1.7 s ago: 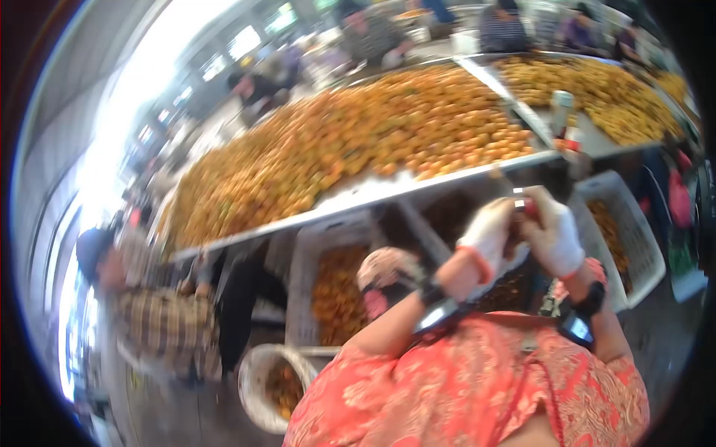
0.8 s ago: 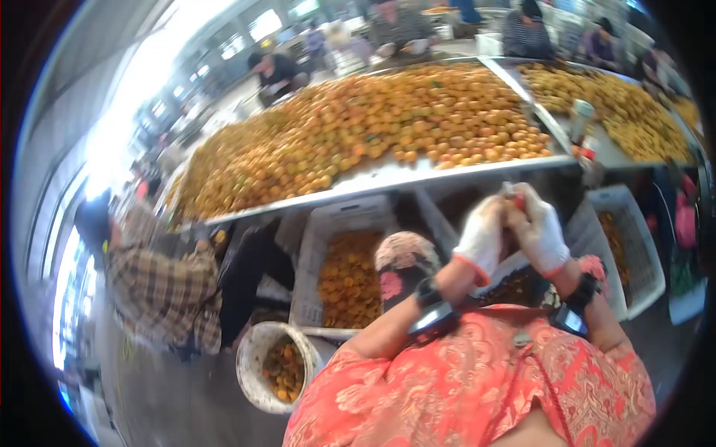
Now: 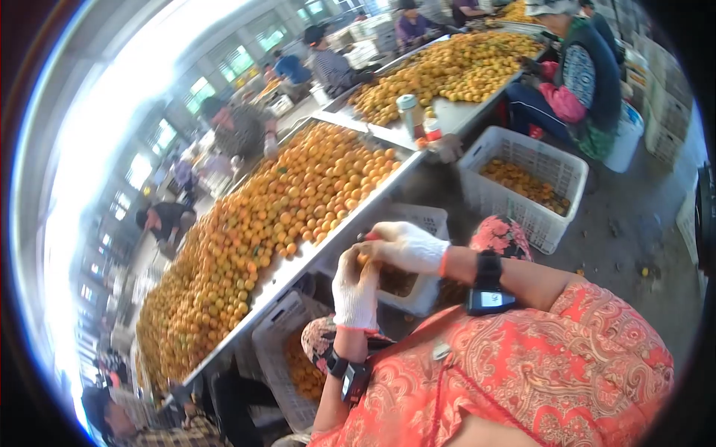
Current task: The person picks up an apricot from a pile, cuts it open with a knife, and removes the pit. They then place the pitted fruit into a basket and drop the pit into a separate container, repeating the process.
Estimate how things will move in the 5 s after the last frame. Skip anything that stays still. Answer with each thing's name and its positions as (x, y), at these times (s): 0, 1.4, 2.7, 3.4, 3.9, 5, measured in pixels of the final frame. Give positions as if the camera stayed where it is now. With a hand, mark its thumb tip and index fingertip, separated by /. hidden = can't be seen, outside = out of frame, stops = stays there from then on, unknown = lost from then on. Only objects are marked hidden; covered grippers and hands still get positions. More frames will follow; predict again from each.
red-handled pitting knife: (368, 237) (389, 194) (412, 196) (401, 201) (420, 192) (422, 194)
orange apricot: (362, 258) (369, 255) (371, 256) (375, 268) (382, 249) (377, 255)
left hand: (372, 257)/(366, 246) (358, 240)/(377, 239) (381, 256)/(372, 235) (384, 253)/(376, 234) (393, 247)/(389, 240) (383, 254)/(385, 238)
right hand: (364, 248)/(370, 249) (382, 198)/(381, 210) (369, 210)/(379, 221) (377, 204)/(387, 228) (390, 195)/(398, 214) (386, 196)/(387, 213)

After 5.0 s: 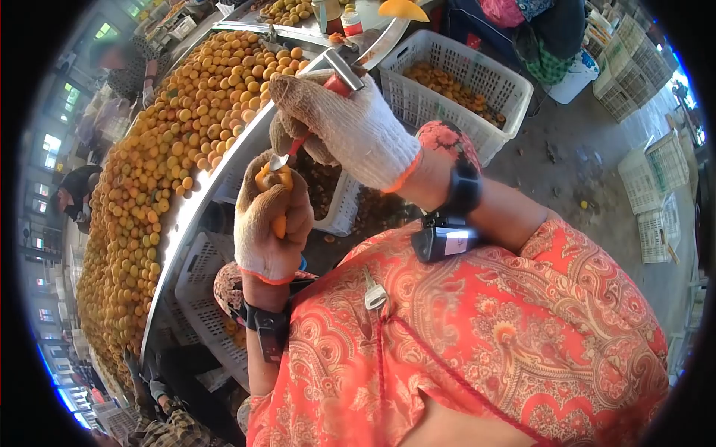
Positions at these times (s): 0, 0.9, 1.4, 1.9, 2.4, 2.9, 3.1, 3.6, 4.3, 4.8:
red-handled pitting knife: (341, 80) (281, 140) (294, 134) (318, 111) (344, 79) (371, 113) (372, 119) (373, 119) (375, 114) (368, 122)
orange apricot: (274, 184) (283, 206) (286, 194) (298, 200) (270, 200) hidden hidden hidden (159, 270) (190, 340)
left hand: (281, 183)/(284, 156) (305, 212)/(302, 195) (299, 206)/(293, 176) (269, 180)/(302, 182) (251, 205)/(281, 174) outside outside outside (130, 268)/(159, 240) (165, 335)/(179, 327)
right hand: (274, 87)/(280, 118) (253, 94)/(293, 136) (261, 106)/(287, 132) (290, 98)/(307, 123) (329, 42)/(339, 82) (354, 97)/(369, 120) (356, 106)/(369, 127) (358, 107)/(370, 126) (359, 106)/(374, 122) (355, 113)/(368, 128)

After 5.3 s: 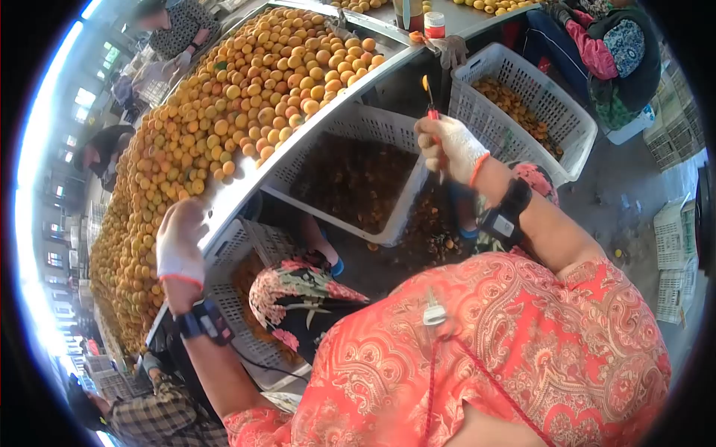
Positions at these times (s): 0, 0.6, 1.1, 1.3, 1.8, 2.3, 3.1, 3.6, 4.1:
red-handled pitting knife: (434, 118) (428, 117) (402, 112) (378, 144) (379, 165) (380, 171) (383, 168) (382, 158) (408, 121)
orange apricot: hidden (312, 100) (313, 109) (306, 131) (313, 147) (305, 150) (348, 138) (356, 132) hidden
left hand: (180, 211)/(188, 201) (314, 107)/(315, 102) (321, 130)/(315, 89) (321, 152)/(305, 106) (322, 158)/(311, 124) (324, 158)/(298, 127) (322, 135)/(356, 123) (353, 142)/(351, 112) (398, 181)/(381, 121)
right hand: (420, 125)/(425, 128) (419, 130)/(423, 134) (397, 125)/(397, 135) (372, 166)/(383, 167) (375, 193)/(391, 190) (376, 199)/(389, 189) (376, 187)/(373, 152) (384, 180)/(389, 156) (385, 153)/(390, 145)

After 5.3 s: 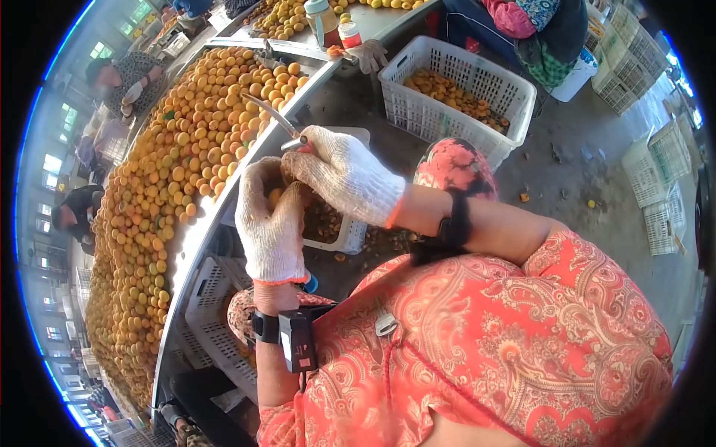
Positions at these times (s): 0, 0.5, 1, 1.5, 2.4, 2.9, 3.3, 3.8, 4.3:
red-handled pitting knife: (301, 142) (310, 147) (292, 172) (307, 144) (329, 130) (322, 140) (318, 159) (289, 181) (287, 214)
orange apricot: (276, 198) (282, 214) (201, 290) hidden hidden hidden hidden hidden hidden
yellow apricot: hidden hidden hidden hidden (208, 150) (164, 242) (164, 308) (190, 229) (237, 203)
left hand: (297, 183)/(287, 167) (254, 177)/(282, 190) (196, 288)/(198, 281) (155, 268)/(155, 262) (210, 151)/(208, 145) (145, 254)/(163, 229) (167, 324)/(149, 292) (184, 246)/(185, 217) (247, 221)/(222, 184)
right hand: (289, 162)/(294, 162) (299, 164)/(305, 159) (286, 204)/(291, 186) (298, 162)/(303, 167) (321, 141)/(327, 139) (315, 154)/(320, 154) (313, 170)/(320, 167) (291, 199)/(292, 190) (292, 231)/(301, 214)

